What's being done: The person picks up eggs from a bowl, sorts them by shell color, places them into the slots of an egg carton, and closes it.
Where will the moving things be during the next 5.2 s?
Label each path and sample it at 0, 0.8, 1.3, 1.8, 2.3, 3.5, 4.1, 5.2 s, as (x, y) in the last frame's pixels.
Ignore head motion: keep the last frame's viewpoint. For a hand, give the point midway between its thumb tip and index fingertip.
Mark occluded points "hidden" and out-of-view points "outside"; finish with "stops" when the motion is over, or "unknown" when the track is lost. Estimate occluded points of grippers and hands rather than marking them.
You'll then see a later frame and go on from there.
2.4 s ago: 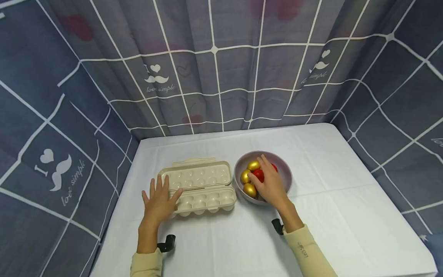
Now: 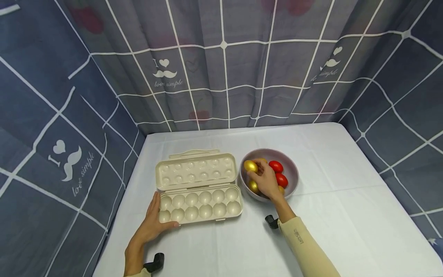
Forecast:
gold egg: (251, 166) (222, 180) (200, 193) (191, 200) stops
right hand: (249, 168) (222, 181) (197, 192) (186, 199) (187, 199) (256, 180) (253, 180) (247, 180)

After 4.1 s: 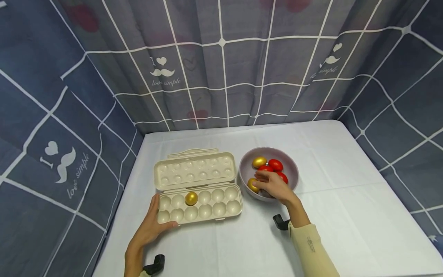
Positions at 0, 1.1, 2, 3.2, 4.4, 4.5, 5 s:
gold egg: (253, 185) (248, 178) (250, 169) (205, 194) stops
right hand: (253, 179) (247, 178) (251, 169) (204, 198) (202, 198) (204, 194) (235, 182)

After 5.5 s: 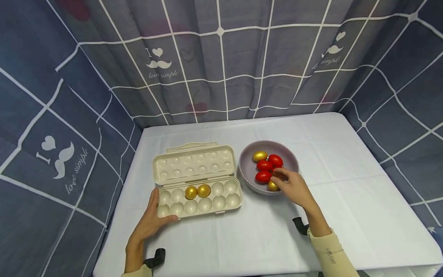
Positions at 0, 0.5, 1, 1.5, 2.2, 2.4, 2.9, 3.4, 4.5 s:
gold egg: (273, 185) (268, 185) (258, 182) (255, 179) (247, 175) (234, 179) (218, 185) stops
right hand: (270, 176) (265, 182) (254, 183) (253, 183) (246, 177) (234, 181) (215, 188) (214, 190) (223, 178)

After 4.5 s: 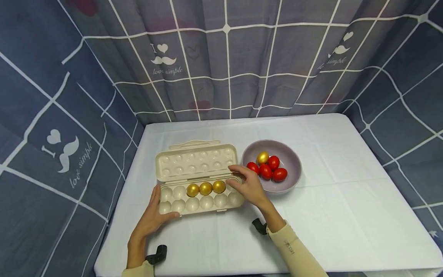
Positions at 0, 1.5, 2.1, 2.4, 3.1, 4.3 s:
gold egg: (262, 158) (262, 157) (254, 162) (252, 163) (253, 159) (225, 182)
right hand: (226, 177) (263, 153) (252, 162) (249, 165) (251, 160) (223, 184)

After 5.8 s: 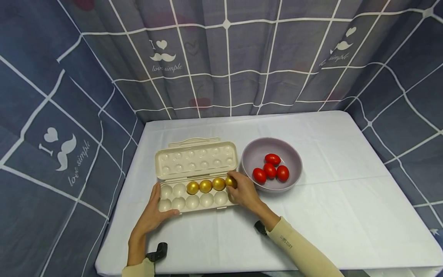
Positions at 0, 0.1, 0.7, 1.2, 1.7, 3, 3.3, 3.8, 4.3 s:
red egg: (259, 175) (259, 175) (259, 175) (259, 175) (259, 176) (255, 175) (254, 173) (247, 175) (198, 198)
right hand: (226, 182) (226, 182) (227, 185) (263, 175) (261, 171) (252, 174) (254, 173) (244, 174) (192, 201)

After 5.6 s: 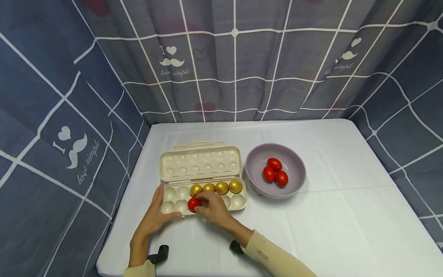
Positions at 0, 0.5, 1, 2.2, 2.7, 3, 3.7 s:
red egg: (269, 174) (269, 174) (269, 174) (258, 174) (257, 179) (257, 179) (260, 173)
right hand: (192, 206) (202, 197) (244, 177) (261, 170) (255, 178) (255, 179) (261, 170)

